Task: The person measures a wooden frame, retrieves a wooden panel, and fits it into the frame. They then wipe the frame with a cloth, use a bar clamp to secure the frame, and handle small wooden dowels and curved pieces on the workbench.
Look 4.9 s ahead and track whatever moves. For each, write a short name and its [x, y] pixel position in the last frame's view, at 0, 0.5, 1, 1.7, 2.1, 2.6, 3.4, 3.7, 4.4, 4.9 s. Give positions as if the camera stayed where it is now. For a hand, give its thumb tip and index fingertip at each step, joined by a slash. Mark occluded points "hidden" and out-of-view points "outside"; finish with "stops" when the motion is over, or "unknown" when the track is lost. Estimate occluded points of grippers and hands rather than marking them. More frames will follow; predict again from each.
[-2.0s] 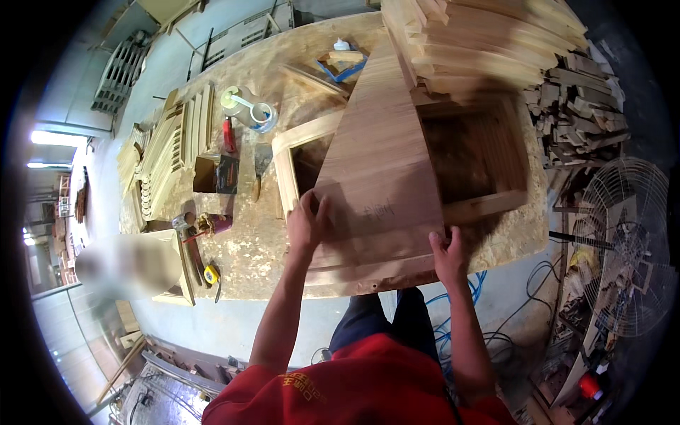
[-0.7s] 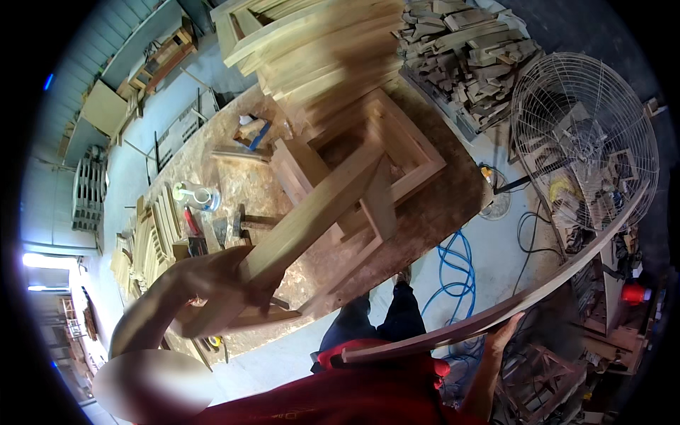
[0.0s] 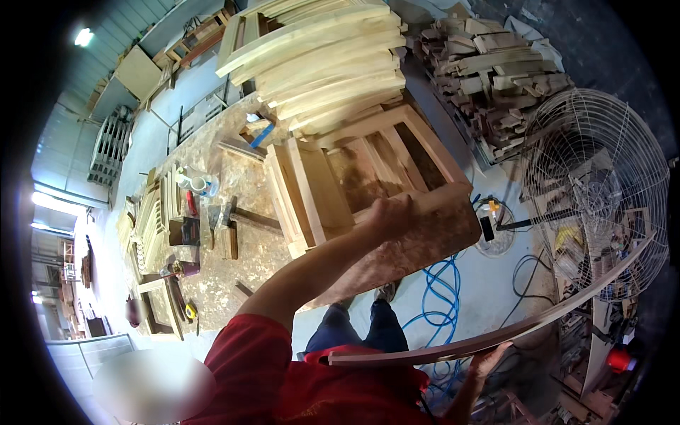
triangular wooden panel: [510, 331] [511, 319] [500, 315] [502, 328] [513, 325] [523, 413] [559, 163] [502, 129] [491, 145] hidden
square wooden frame: [385, 170] [378, 170] [372, 174] stops
left hand: [415, 221]/[402, 205] [396, 230]/[387, 212] [382, 234]/[379, 213] [339, 200]/[338, 196] [370, 210]/[371, 205] [485, 364]/[495, 345] [455, 231]/[455, 222] [465, 215]/[462, 208] [467, 235]/[460, 225] [463, 249]/[459, 245]
right hand: [510, 346]/[500, 332] [512, 336]/[504, 321] [498, 335]/[494, 320] [503, 353]/[495, 335] [505, 357]/[493, 349] outside [554, 171]/[563, 165] [509, 131]/[513, 128] [492, 161]/[496, 168] [471, 180]/[468, 180]

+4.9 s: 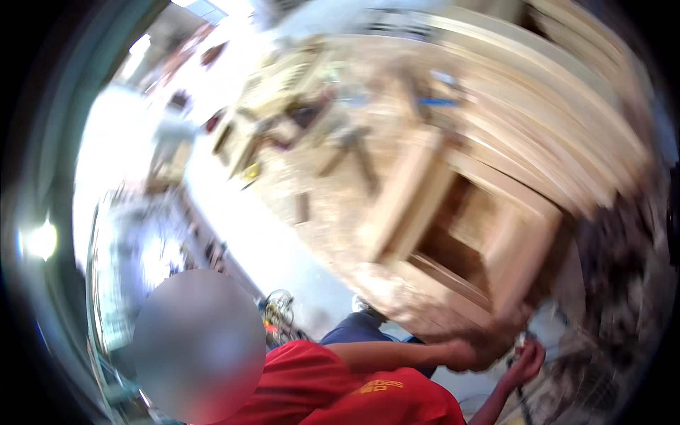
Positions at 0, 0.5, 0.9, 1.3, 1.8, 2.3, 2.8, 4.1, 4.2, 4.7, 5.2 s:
curved square wooden frame: [236, 143] [236, 143] [236, 143] [236, 143] [239, 145] [244, 146] [245, 164] [248, 146] [249, 147] [252, 152] [252, 152]
metal putty scraper: [349, 130] [349, 130] [349, 130] [349, 130] [349, 130] [349, 130] [349, 130] [349, 130] [349, 130] [329, 116] [236, 143]
left hand: [466, 366]/[468, 359] [294, 266]/[299, 266] [257, 252]/[260, 255] [234, 212]/[237, 215] [242, 174]/[250, 181] [242, 170]/[249, 177] [229, 182]/[230, 177] [255, 168]/[255, 156] [254, 168]/[255, 157] [238, 187]/[235, 178] [221, 160]/[217, 154]
right hand: [530, 345]/[530, 340] [300, 284]/[298, 281] [263, 210]/[262, 208] [264, 177]/[264, 174] [247, 187]/[250, 171] [251, 180]/[254, 171] [263, 184]/[267, 175] [316, 189]/[316, 195] [340, 164]/[345, 169] [335, 141]/[341, 146] [243, 154]/[244, 157]

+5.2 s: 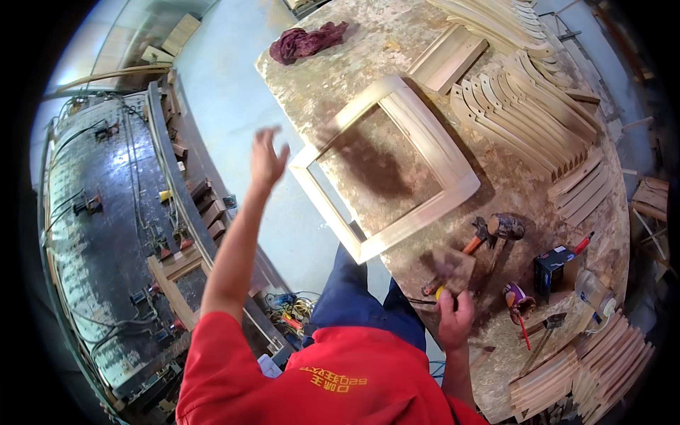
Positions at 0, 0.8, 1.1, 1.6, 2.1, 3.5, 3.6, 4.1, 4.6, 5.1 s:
curved square wooden frame: [380, 168] [380, 168] [380, 168] [380, 168] [378, 180] [352, 173] [350, 173] [340, 173] [337, 175] [333, 173]
metal putty scraper: [455, 276] [390, 229] [386, 253] [372, 234] [323, 184] [320, 156] [318, 160] [302, 213] [324, 178] [299, 201]
maroon cloth rag: [306, 42] [255, 189] [336, 262] [346, 258] [319, 202] [312, 192] [312, 192] [291, 203] [309, 189] [290, 190]
left hand: [288, 147]/[279, 128] [243, 193]/[249, 183] [326, 269]/[328, 257] [342, 265]/[341, 251] [319, 194]/[324, 192] [318, 190]/[324, 191] [318, 190]/[324, 191] [289, 204]/[297, 200] [318, 187]/[323, 186] [291, 194]/[298, 193]
right hand: [449, 294]/[445, 293] [398, 252]/[397, 264] [403, 267]/[412, 275] [387, 244]/[395, 251] [335, 196]/[339, 206] [331, 155]/[337, 153] [330, 158]/[335, 157] [319, 226]/[326, 228] [333, 199]/[337, 202] [319, 209]/[321, 208]

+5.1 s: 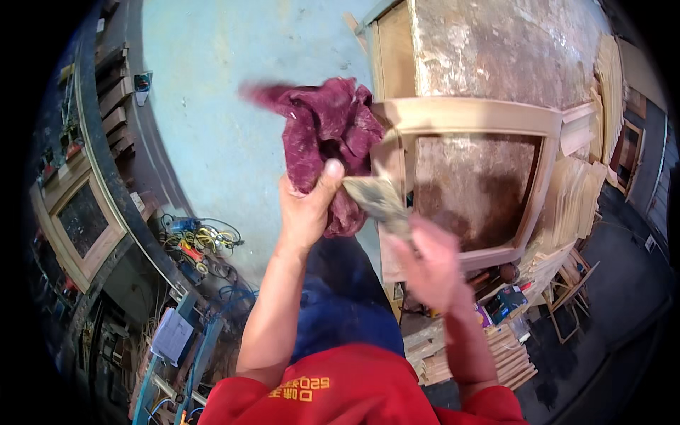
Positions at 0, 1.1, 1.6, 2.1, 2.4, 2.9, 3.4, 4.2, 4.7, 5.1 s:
curved square wooden frame: [467, 191] [462, 189] [460, 195] [459, 205] [459, 198] [460, 190] [458, 192] [451, 173] [451, 173] [453, 152]
metal putty scraper: [380, 205] [483, 97] [430, 273] [413, 269] [422, 273] [431, 271] [425, 268] [377, 315] [460, 314] [530, 274]
maroon cloth rag: [329, 143] [347, 146] [358, 242] [358, 243] [359, 240] [359, 238] [363, 247] [351, 290] [468, 300] [535, 263]
left hand: [336, 158]/[337, 151] [378, 168]/[370, 158] [372, 256]/[370, 249] [381, 256]/[375, 250] [381, 253]/[376, 243] [382, 253]/[377, 243] [382, 256]/[378, 243] [342, 298]/[343, 277] [448, 348]/[445, 307] [419, 246]/[431, 232]
right hand: [404, 230]/[406, 226] [491, 130]/[489, 124] [452, 282]/[449, 275] [436, 279]/[436, 272] [444, 279]/[444, 272] [450, 278]/[451, 270] [445, 275]/[444, 270] [400, 323]/[400, 320] [444, 333]/[458, 312] [511, 279]/[524, 281]

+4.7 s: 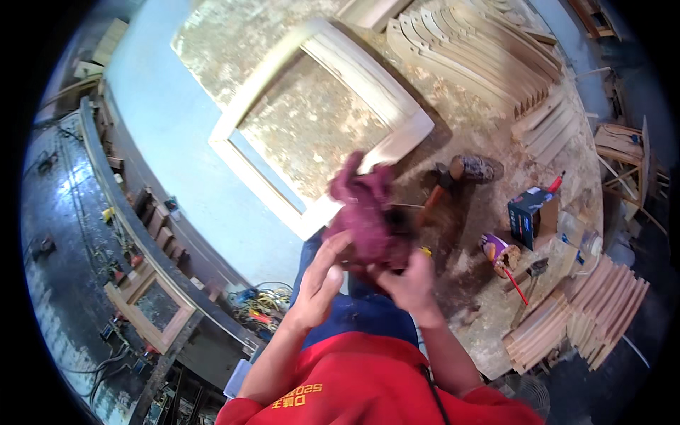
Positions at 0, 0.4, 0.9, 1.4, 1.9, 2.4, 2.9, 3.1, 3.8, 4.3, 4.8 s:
curved square wooden frame: [319, 127] [308, 119] [259, 64] [256, 55] [252, 50] [250, 50] [258, 49] [255, 52] [249, 50] [253, 48] [257, 48]
metal putty scraper: [397, 239] [516, 155] [518, 181] [505, 165] [486, 144] stops
maroon cloth rag: [367, 212] [513, 137] [514, 157] [512, 140] [344, 75] [344, 88] [374, 61] [310, 112] [253, 145] [289, 105] [229, 129]
left hand: [340, 268]/[342, 231] [328, 199]/[327, 181] [186, 102]/[200, 94] [238, 82]/[243, 69] [284, 69]/[268, 77] [281, 66]/[274, 75] [284, 64]/[288, 72] [286, 59]/[293, 70] [232, 95]/[219, 104] [227, 96]/[217, 104] [225, 110]/[225, 108]
right hand: [375, 265]/[394, 238] [496, 176]/[521, 169] [502, 192]/[518, 190] [501, 157]/[512, 159] [340, 73]/[347, 61] [312, 76]/[324, 73] [358, 47]/[365, 46] [292, 109]/[299, 108] [252, 131]/[265, 130] [297, 91]/[315, 86] [236, 137]/[238, 131]

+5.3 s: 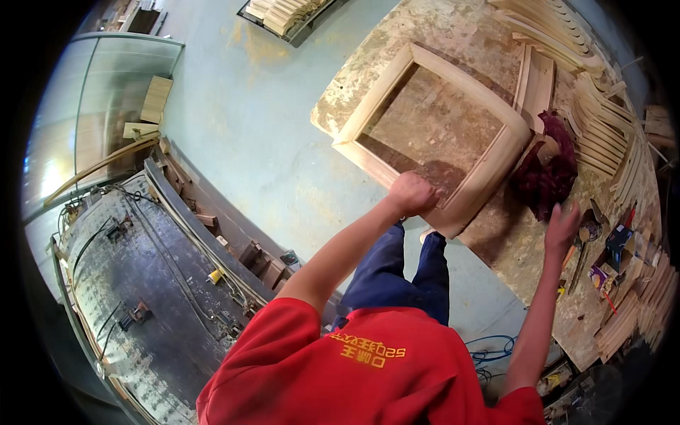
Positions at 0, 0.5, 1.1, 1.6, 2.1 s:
curved square wooden frame: [430, 138] [468, 153] stops
left hand: [435, 193]/[423, 198] [444, 263]/[452, 255] outside unknown
right hand: [554, 206]/[571, 199] [441, 331]/[438, 334] [462, 371]/[463, 368] [504, 383]/[504, 380] [582, 365]/[582, 364]

